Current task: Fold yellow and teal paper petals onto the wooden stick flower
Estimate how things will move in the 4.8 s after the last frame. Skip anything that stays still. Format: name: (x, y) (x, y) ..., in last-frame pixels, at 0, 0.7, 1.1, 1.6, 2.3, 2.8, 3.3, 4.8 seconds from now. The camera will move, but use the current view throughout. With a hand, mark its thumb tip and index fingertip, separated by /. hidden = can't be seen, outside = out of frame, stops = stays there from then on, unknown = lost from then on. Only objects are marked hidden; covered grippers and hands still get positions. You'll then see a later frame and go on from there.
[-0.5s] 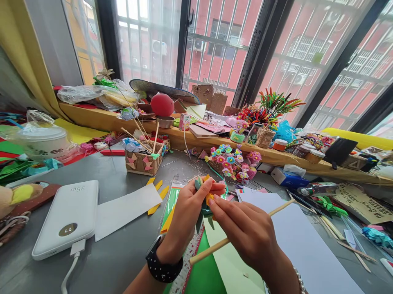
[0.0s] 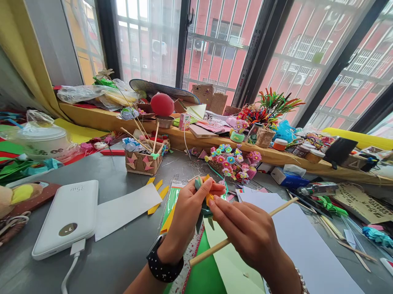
yellow and teal folded paper flower: (208, 199) (208, 200) (209, 215) (210, 221) (220, 184) (222, 189) (222, 191) (222, 183)
long wooden stick: (244, 231) (244, 232) (248, 201) (240, 193) (264, 184) (266, 204) (262, 206) (263, 215)
left hand: (214, 179)/(219, 186) (213, 179)/(219, 186) (221, 185)/(227, 204) (221, 186)/(234, 212) (220, 195)/(215, 175) (226, 202)/(223, 181) (225, 201)/(224, 186) (216, 185)/(212, 194)
right hand: (223, 214)/(212, 207) (223, 215)/(212, 208) (225, 197)/(220, 187) (217, 202)/(219, 199) (238, 182)/(242, 185) (239, 191)/(232, 191) (235, 194)/(229, 194) (240, 191)/(233, 189)

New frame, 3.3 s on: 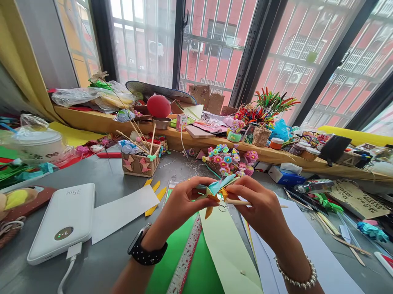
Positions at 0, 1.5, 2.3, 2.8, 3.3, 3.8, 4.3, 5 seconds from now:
yellow and teal folded paper flower: (217, 191) (216, 184) (220, 181) (215, 192) (217, 201) (218, 201) (219, 188) (216, 191)
long wooden stick: (255, 204) (255, 213) (259, 197) (257, 193) (247, 197) (244, 197) (258, 185) (255, 187)
left hand: (219, 201)/(219, 186) (210, 185)/(207, 194) (220, 192)/(210, 168) (216, 203)/(215, 182) (219, 212)/(224, 194) (220, 215)/(224, 196) (217, 201)/(206, 161) (222, 198)/(217, 180)
right hand: (230, 193)/(224, 193) (233, 191)/(227, 189) (235, 188)/(231, 185) (228, 197)/(228, 191) (220, 207)/(226, 207) (219, 208)/(225, 208) (227, 191)/(229, 193) (223, 193)/(224, 193)

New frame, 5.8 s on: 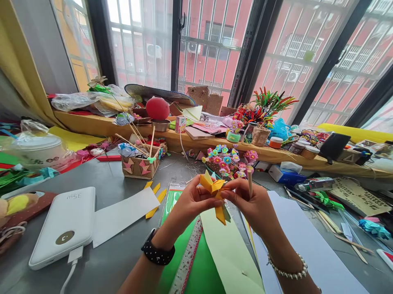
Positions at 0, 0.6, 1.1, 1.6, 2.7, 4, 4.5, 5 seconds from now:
yellow and teal folded paper flower: (216, 194) (216, 194) (216, 193) (209, 187) (216, 191) (212, 198) (213, 200) (213, 194)
long wooden stick: (251, 186) (253, 187) (252, 207) (258, 190) (273, 212) (254, 208) (252, 208) (254, 200)
left hand: (223, 201)/(215, 186) (224, 202)/(216, 186) (221, 200)/(216, 183) (213, 191)/(210, 178) (217, 191)/(216, 183) (211, 192)/(210, 192) (213, 193)/(212, 195) (216, 197)/(200, 168)
right hand: (221, 193)/(222, 193) (225, 191)/(223, 192) (231, 191)/(225, 190) (243, 188)/(233, 193) (230, 191)/(221, 189) (217, 188)/(215, 199) (215, 191)/(215, 200) (219, 191)/(218, 198)

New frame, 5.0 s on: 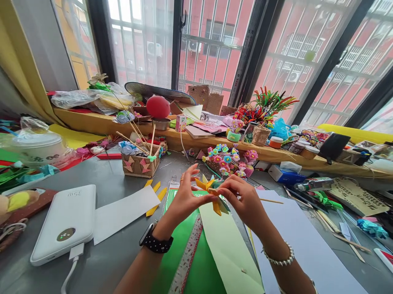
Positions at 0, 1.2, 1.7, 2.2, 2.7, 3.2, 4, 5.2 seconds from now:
yellow and teal folded paper flower: (213, 192) (210, 186) (209, 187) (211, 186) (210, 185) (210, 186) (213, 191) (202, 185)
long wooden stick: (255, 198) (251, 203) (246, 199) (251, 202) (249, 199) (249, 198) (242, 202) (249, 195)
left hand: (216, 195)/(201, 167) (220, 199)/(211, 169) (217, 201)/(210, 175) (220, 198)/(213, 173) (220, 201)/(214, 174) (221, 204)/(214, 177) (220, 208)/(214, 185) (209, 197)/(204, 177)

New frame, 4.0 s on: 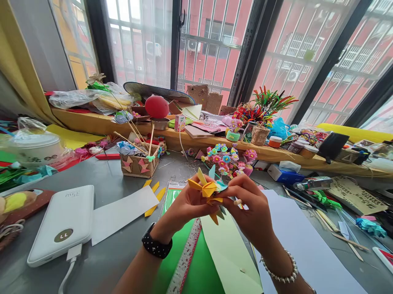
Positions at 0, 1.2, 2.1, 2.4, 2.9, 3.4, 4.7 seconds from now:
yellow and teal folded paper flower: (211, 191) (199, 185) (207, 176) (206, 177) (209, 179) (216, 180) (216, 195)
long wooden stick: (240, 202) (246, 195) (250, 205) (248, 203) (236, 196) (239, 201) (251, 202)
left hand: (218, 208)/(212, 185) (207, 197)/(202, 177) (214, 191)/(205, 171) (213, 191)/(206, 174) (210, 193)/(204, 173) (218, 195)/(213, 178) (213, 193)/(212, 182)
right hand: (222, 194)/(218, 197) (220, 195)/(222, 197) (220, 193)/(217, 188) (220, 193)/(217, 191) (223, 194)/(219, 187) (223, 192)/(218, 195) (218, 195)/(216, 183)

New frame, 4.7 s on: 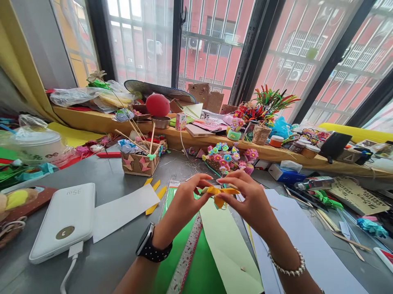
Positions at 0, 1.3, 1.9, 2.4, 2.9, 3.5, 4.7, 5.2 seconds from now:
yellow and teal folded paper flower: (217, 194) (222, 198) (217, 195) (219, 195) (218, 197) (214, 206) (215, 218) (217, 217)
long wooden stick: (253, 201) (251, 192) (243, 199) (243, 202) (243, 202) (241, 193) (243, 201) (245, 197)
left hand: (214, 192)/(214, 181) (211, 186)/(209, 181) (211, 190)/(214, 188) (212, 193)/(216, 191) (210, 192)/(216, 190) (210, 197)/(215, 195) (220, 198)/(215, 196) (217, 198)/(214, 194)
right hand: (219, 194)/(217, 181) (227, 187)/(228, 189) (225, 195)/(224, 197) (224, 194)/(224, 192) (223, 195)/(224, 197) (217, 198)/(222, 196) stops

